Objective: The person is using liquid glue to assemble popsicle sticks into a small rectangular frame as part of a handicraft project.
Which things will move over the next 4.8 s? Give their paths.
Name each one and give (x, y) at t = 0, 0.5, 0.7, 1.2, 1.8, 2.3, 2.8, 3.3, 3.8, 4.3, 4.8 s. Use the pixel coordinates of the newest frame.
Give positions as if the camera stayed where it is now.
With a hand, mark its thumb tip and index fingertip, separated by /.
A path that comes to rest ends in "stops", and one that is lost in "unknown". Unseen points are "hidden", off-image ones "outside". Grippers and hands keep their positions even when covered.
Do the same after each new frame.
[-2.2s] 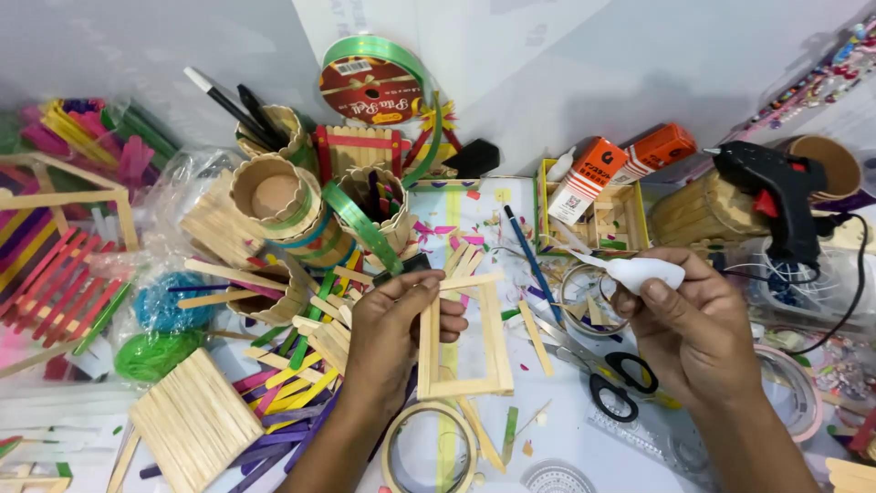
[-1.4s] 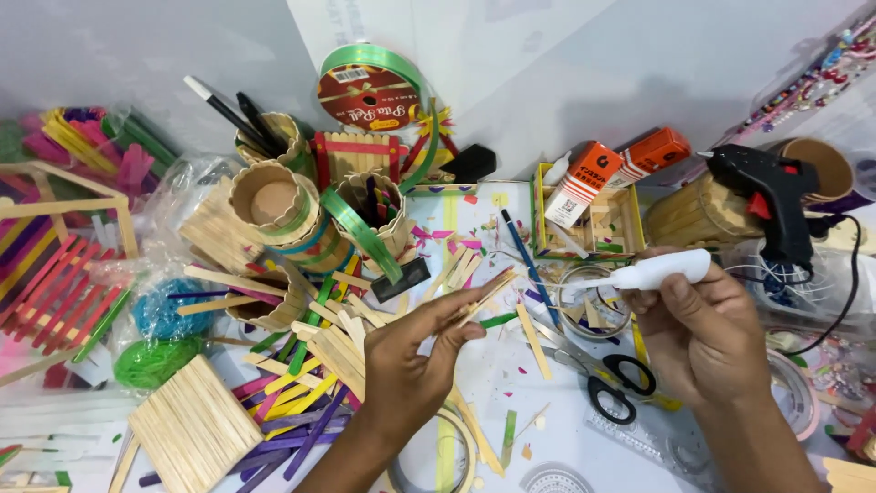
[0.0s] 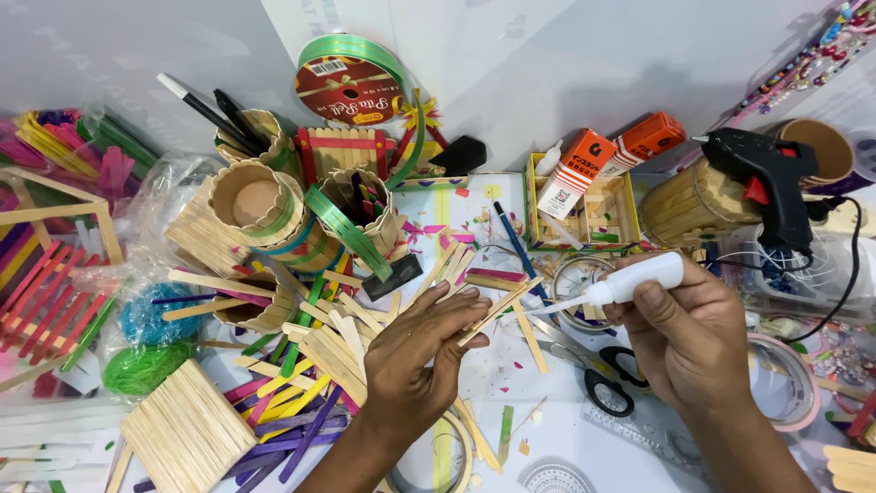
rectangular popsicle stick frame: (495, 311) (498, 311) (498, 311) (500, 312) (500, 312) (500, 314) (497, 312) (470, 299) (496, 321) (509, 322) (503, 326)
white liquid glue bottle: (638, 279) (641, 278) (641, 277) (645, 275) (648, 275) (655, 271) (669, 261) (628, 263) (600, 283) (582, 305) (578, 322)
left hand: (484, 334)/(480, 309) (482, 332)/(480, 311) (474, 329)/(479, 313) (483, 331)/(482, 314) (480, 331)/(480, 314) (481, 332)/(479, 315) (481, 334)/(475, 312) (454, 305)/(446, 275) (474, 315)/(473, 289) (491, 325)/(494, 307) (495, 333)/(491, 319)
right hand: (643, 287)/(625, 268) (644, 287)/(627, 267) (645, 287)/(627, 268) (647, 284)/(630, 271) (649, 283)/(635, 271) (654, 280)/(645, 265) (680, 262)/(667, 254) (622, 276)/(628, 244) (565, 287)/(569, 284) (521, 310)/(539, 295) (514, 324)/(533, 305)

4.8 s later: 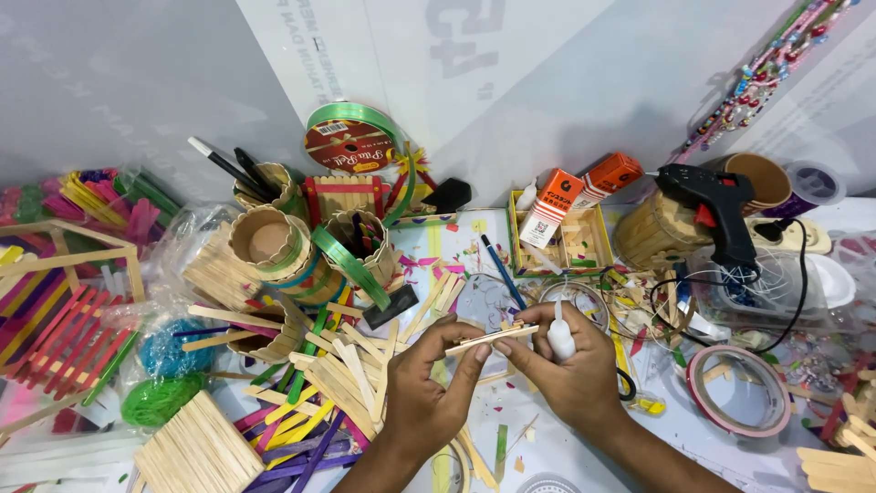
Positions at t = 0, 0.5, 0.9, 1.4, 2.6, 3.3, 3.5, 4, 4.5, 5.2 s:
rectangular popsicle stick frame: (491, 344) (482, 344) (491, 342) (500, 339) (471, 329) (488, 356) (489, 361) (488, 375) (491, 369) (495, 346)
white liquid glue bottle: (560, 338) (557, 342) (557, 334) (562, 340) (580, 312) (551, 339) (547, 342) (543, 354) (549, 348) (568, 338)
left hand: (483, 348)/(480, 336) (473, 343)/(472, 331) (483, 350)/(479, 331) (494, 359)/(494, 336) (456, 336)/(454, 316) (466, 337)/(467, 323) (461, 331)/(469, 337) (467, 341)/(467, 345) (454, 335)/(459, 333) (472, 363)/(464, 332)
right hand: (503, 343)/(519, 325) (508, 340)/(510, 315) (509, 335)/(515, 316) (516, 334)/(521, 311) (554, 313)/(544, 319) (510, 353)/(518, 347) (504, 358)/(518, 356) (500, 368)/(516, 367) (505, 362)/(523, 363) (523, 349)/(518, 326)

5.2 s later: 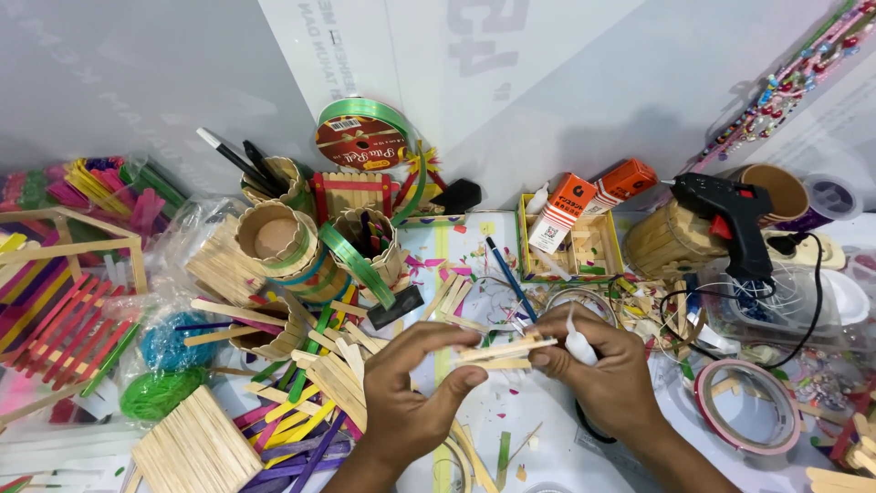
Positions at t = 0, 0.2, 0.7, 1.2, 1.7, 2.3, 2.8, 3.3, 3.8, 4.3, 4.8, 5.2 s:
rectangular popsicle stick frame: (505, 352) (511, 367) (509, 363) (496, 323) (508, 339) (512, 346) (513, 348) (513, 349) (516, 354) (517, 353) (521, 357) (533, 365)
white liquid glue bottle: (579, 346) (580, 347) (580, 343) (600, 310) (574, 324) (566, 334) (566, 335) (567, 337) (573, 337) (574, 335) (579, 332) (599, 339)
left hand: (483, 370)/(476, 337) (497, 386)/(481, 356) (485, 386)/(489, 365) (484, 355)/(476, 329) (507, 377)/(498, 331) (500, 379)/(506, 337) (503, 379)/(507, 338) (499, 378)/(507, 340) (493, 379)/(514, 345) (494, 379)/(512, 345) (497, 383)/(517, 350) (513, 388)/(528, 351)
right hand: (533, 356)/(527, 332) (534, 349)/(530, 329) (533, 349)/(530, 327) (577, 301)/(548, 305) (567, 334)/(548, 340) (551, 345)/(542, 352) (551, 346)/(539, 341) (552, 348)/(540, 337) (554, 351)/(539, 327) (553, 351)/(541, 326) (558, 346)/(548, 321) (573, 351)/(574, 325)

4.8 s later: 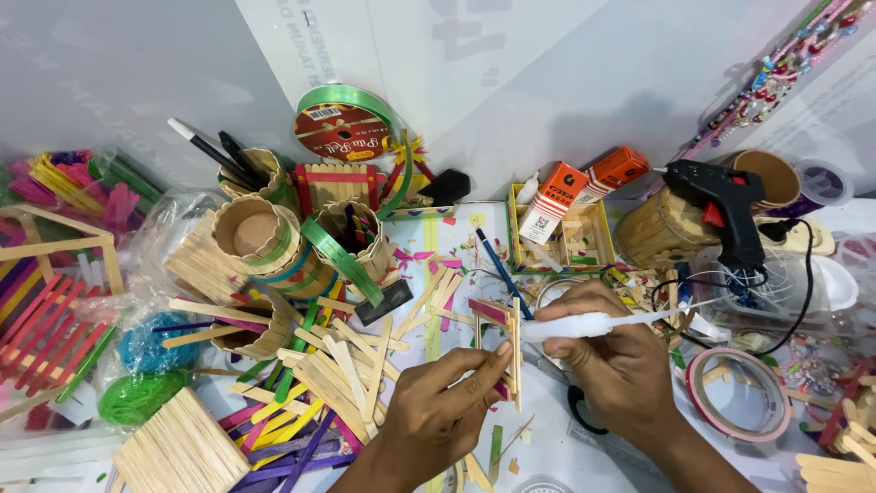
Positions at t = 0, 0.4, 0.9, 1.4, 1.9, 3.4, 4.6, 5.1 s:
rectangular popsicle stick frame: (511, 353) (523, 362) (511, 349) (509, 354) (506, 350) (411, 298) (415, 281) (444, 295)
white liquid glue bottle: (569, 327) (591, 334) (570, 328) (568, 329) (562, 340) (535, 290) hidden hidden
left hand: (487, 380)/(506, 347) (503, 385)/(518, 348) (488, 375)/(508, 341) (486, 377)/(508, 343) (488, 376)/(501, 341) (364, 313)/(381, 306) (361, 302)/(376, 282) (390, 314)/(399, 293)
right hand: (548, 342)/(538, 316) (564, 347)/(565, 320) (548, 341)/(544, 313) (544, 342)/(540, 315) (539, 352)/(533, 323) (524, 302)/(511, 291) (494, 306)/(494, 271) (493, 311)/(482, 295)

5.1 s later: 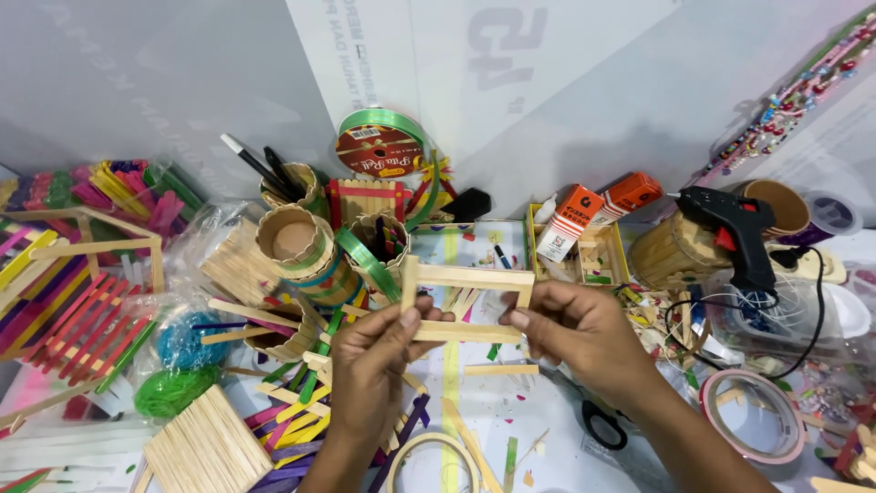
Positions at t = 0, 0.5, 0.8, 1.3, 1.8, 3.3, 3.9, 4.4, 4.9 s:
rectangular popsicle stick frame: (467, 303) (482, 375) (413, 326) (434, 333) (476, 354) (478, 355) (476, 345) (481, 347) (486, 351)
plain cut popsicle stick: (501, 368) (501, 368) (501, 368) (502, 338) (488, 322) (477, 320) (472, 342) (479, 355) (484, 362)
left hand: (416, 319)/(424, 300) (472, 350)/(482, 317) (384, 309)/(394, 283) (409, 315)/(421, 296) (456, 335)/(466, 314) (459, 335)/(474, 319) (462, 348)/(468, 335) (467, 365)/(471, 352) (469, 368)/(473, 358)
right hand: (513, 319)/(502, 305) (503, 332)/(484, 328) (516, 348)/(511, 341) (533, 356)/(528, 357) (524, 328)/(520, 320) (520, 321)/(523, 316) (515, 343)/(525, 328) (515, 357)/(531, 332) (514, 368)/(529, 330)

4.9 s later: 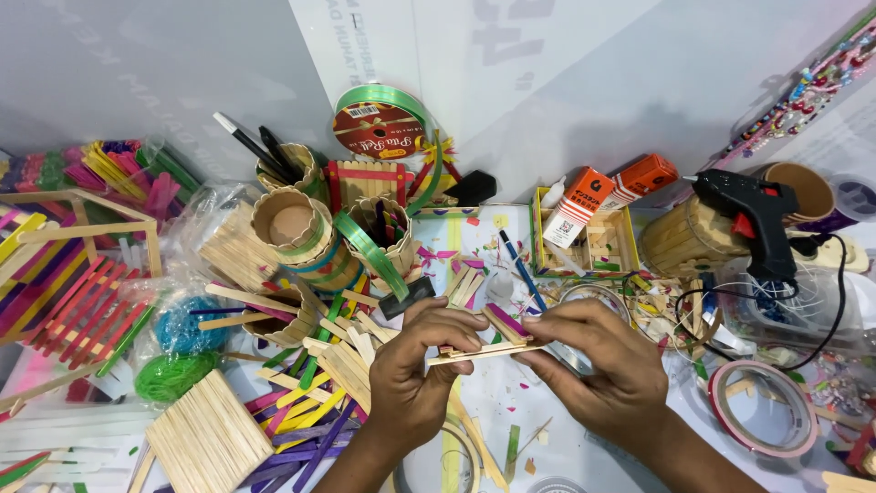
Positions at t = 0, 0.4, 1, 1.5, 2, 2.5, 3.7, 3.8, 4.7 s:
rectangular popsicle stick frame: (487, 342) (486, 350) (480, 349) (479, 349) (479, 350) (477, 352) (483, 370) stops
plain cut popsicle stick: (485, 353) (487, 359) (476, 343) (475, 344) (475, 342) (477, 358) (480, 331) (479, 330) (475, 326)
left hand: (469, 360)/(473, 349) (470, 362)/(477, 355) (473, 345)/(479, 332) (482, 346)/(485, 332) (483, 346)/(486, 329) (491, 363)/(485, 347) (469, 333)/(473, 327) (468, 332)/(472, 326) (467, 326)/(473, 323)
right hand: (516, 359)/(532, 320) (514, 367)/(516, 339) (512, 354)/(518, 330) (505, 350)/(507, 330) (508, 352)/(508, 329) (515, 363)/(515, 341) (518, 342)/(515, 315) (519, 341)/(517, 311) (518, 332)/(510, 314)

